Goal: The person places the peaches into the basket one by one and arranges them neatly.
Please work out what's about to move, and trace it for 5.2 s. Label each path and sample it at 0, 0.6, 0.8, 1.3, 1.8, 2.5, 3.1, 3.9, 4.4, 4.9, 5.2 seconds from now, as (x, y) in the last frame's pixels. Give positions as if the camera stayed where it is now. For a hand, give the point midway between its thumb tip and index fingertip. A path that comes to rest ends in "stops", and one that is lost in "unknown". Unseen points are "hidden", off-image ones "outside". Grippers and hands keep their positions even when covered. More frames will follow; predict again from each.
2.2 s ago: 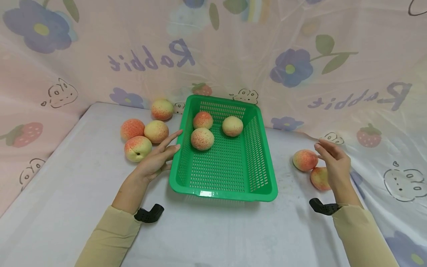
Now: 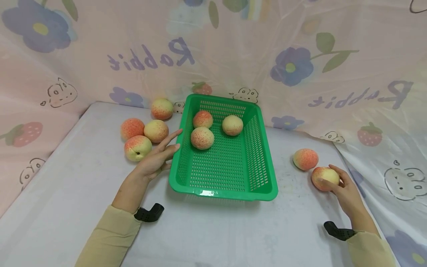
yellow peach with red blush: (325, 179) (323, 171) (320, 168) (318, 164) (314, 158) (294, 142) (269, 124) (245, 121) (235, 128) (234, 137) (234, 143)
right hand: (328, 171) (329, 166) (326, 163) (324, 158) (319, 152) (298, 136) (273, 116) (247, 113) (236, 121) (235, 131) (236, 135)

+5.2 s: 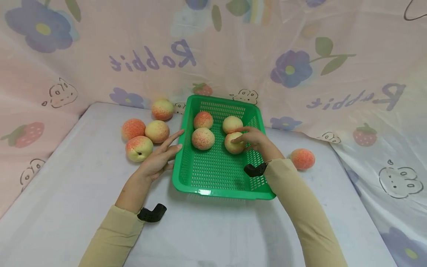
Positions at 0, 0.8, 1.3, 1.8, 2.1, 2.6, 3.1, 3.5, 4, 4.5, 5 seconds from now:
pinkish red peach: (302, 159) (302, 159) (302, 159) (302, 159) (302, 159) (302, 159) (302, 159) (302, 159) (305, 161) (303, 145) (290, 125)
right hand: (236, 136) (244, 128) (256, 124) (267, 119) (279, 121) (293, 130) (302, 138) (306, 147) (308, 155) (304, 137) (290, 116)

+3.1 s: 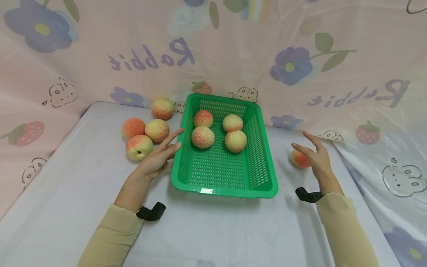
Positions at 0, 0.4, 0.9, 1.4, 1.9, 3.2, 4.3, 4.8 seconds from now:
pinkish red peach: (301, 158) (301, 158) (303, 158) (299, 142) (286, 122) (229, 115) (218, 123) (219, 123)
right hand: (303, 137) (307, 145) (309, 153) (305, 135) (290, 114) (233, 108) (225, 116) (234, 114)

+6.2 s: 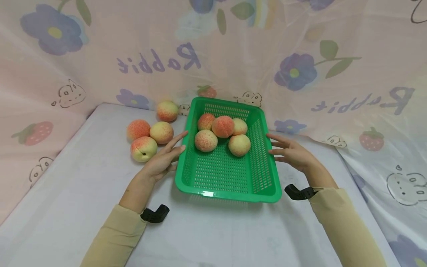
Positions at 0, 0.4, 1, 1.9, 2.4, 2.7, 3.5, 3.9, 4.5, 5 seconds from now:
large green and red peach: (144, 149) (144, 149) (144, 149) (144, 149) (146, 148) (145, 149) (145, 153) (146, 155) (160, 136) (191, 127)
left hand: (186, 139) (186, 139) (187, 139) (177, 140) (152, 138) (147, 141) (147, 145) (146, 146) (163, 126) (195, 119)

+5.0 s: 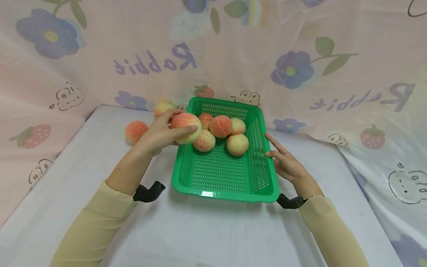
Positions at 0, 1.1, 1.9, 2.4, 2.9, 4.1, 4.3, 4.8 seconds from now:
large green and red peach: (186, 128) (233, 140) (241, 162) (244, 166) (237, 171) stops
left hand: (191, 119) (243, 139) (247, 164) (250, 166) (247, 160) (206, 121) (191, 115) (171, 122)

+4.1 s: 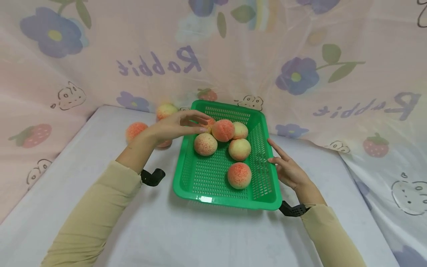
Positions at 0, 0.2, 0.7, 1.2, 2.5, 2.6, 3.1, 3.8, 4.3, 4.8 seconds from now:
yellow and pink peach: (163, 142) (163, 142) (163, 142) (163, 136) (164, 137) (164, 137) (162, 129) (180, 125) (202, 131) (221, 137)
left hand: (209, 125) (194, 118) (173, 125) (170, 133) (171, 136) (170, 135) (165, 123) (182, 117) (208, 126) (225, 133)

